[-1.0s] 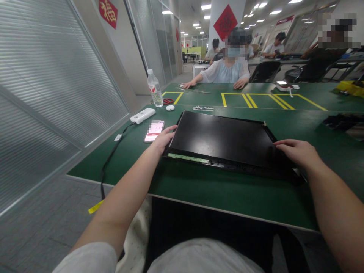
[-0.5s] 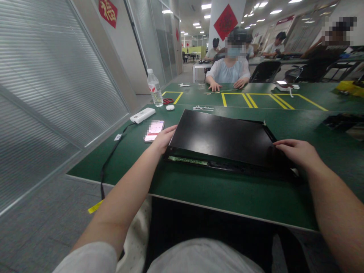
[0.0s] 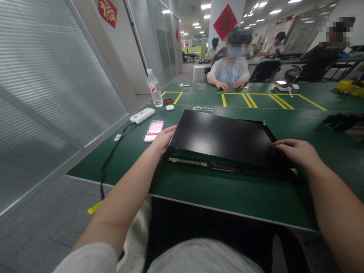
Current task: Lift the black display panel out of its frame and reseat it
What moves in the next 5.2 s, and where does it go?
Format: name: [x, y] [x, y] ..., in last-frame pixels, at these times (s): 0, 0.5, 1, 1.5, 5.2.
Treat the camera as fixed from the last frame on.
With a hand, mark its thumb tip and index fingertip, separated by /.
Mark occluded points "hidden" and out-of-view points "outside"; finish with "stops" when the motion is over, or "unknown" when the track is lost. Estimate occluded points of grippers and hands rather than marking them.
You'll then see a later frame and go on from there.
left hand: [181, 131]/[181, 125] [182, 131]/[181, 127] [179, 126]/[182, 121] [180, 131]/[184, 117] [187, 141]/[188, 138]

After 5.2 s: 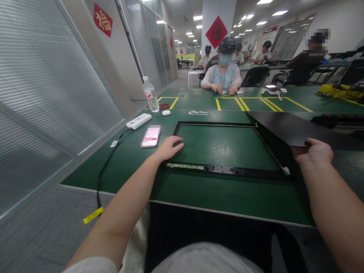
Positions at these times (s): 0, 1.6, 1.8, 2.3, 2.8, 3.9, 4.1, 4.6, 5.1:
black display panel: hidden [299, 129] [288, 126] [245, 129] [221, 129] [216, 137] [217, 137] [219, 139] [220, 140]
left hand: [184, 144]/[185, 142] [182, 142]/[183, 138] [179, 139]/[180, 134] [169, 127]/[176, 128] [161, 128]/[164, 119] [165, 137]/[165, 129] [165, 138]/[166, 129] [169, 140]/[170, 131] [172, 141]/[171, 132]

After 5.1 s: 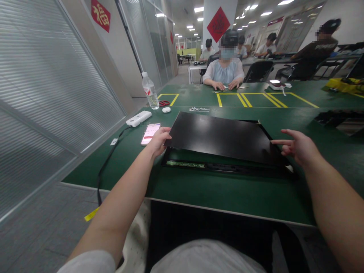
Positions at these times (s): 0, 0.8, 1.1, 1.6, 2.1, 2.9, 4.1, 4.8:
left hand: [171, 139]/[170, 130] [175, 134]/[172, 132] [176, 135]/[178, 130] stops
right hand: [283, 133]/[282, 131] [274, 135]/[273, 134] [273, 137]/[272, 134] unknown

